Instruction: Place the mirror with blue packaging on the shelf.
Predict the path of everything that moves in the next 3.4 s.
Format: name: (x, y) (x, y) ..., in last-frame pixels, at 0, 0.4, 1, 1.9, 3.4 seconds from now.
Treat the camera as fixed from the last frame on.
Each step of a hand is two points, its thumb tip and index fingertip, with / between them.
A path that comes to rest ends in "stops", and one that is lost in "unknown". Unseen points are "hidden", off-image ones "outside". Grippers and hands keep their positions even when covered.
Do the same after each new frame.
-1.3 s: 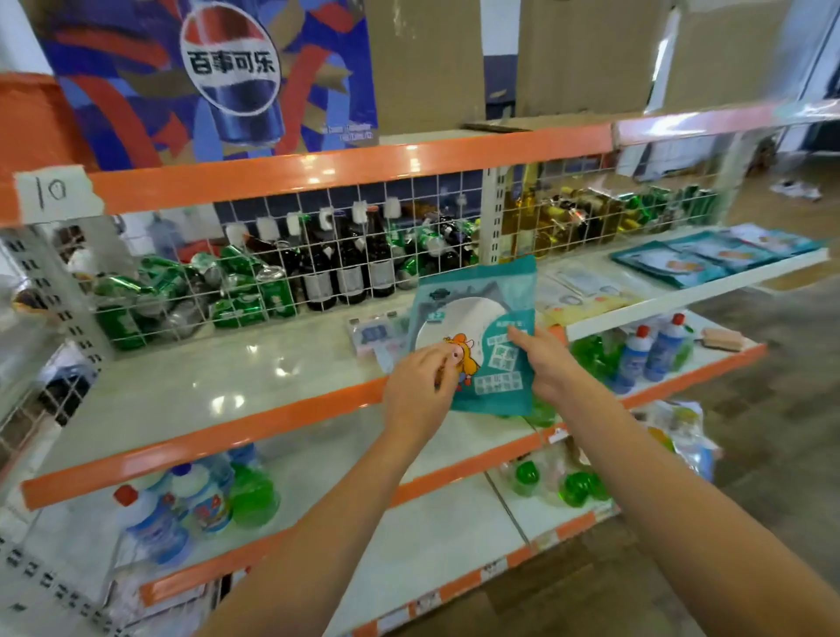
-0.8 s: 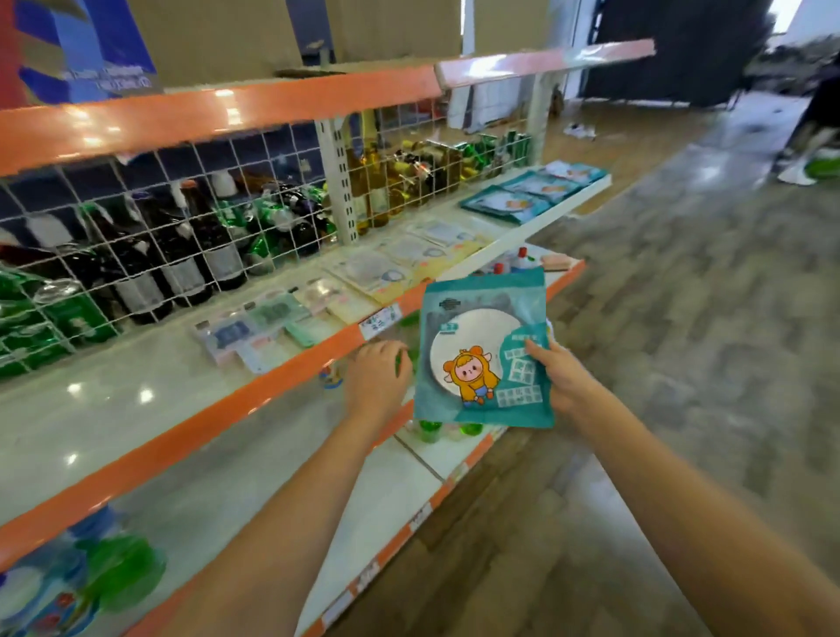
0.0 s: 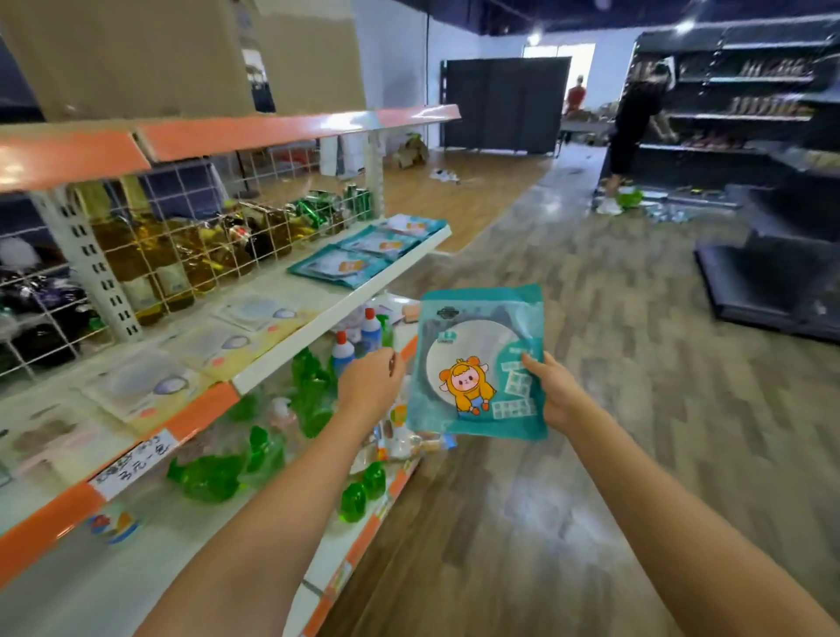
mirror in teal cartoon packaging: (478, 363) (497, 329) (490, 279) (438, 233) (352, 260)
left hand: (393, 355)/(387, 376) (442, 318)/(435, 337) (446, 271)/(445, 283) (413, 234)/(416, 234) (327, 254)/(313, 258)
right hand: (519, 359)/(514, 357) (530, 325)/(525, 324) (515, 277)/(512, 275) (457, 225)/(450, 229) (378, 233)/(372, 237)

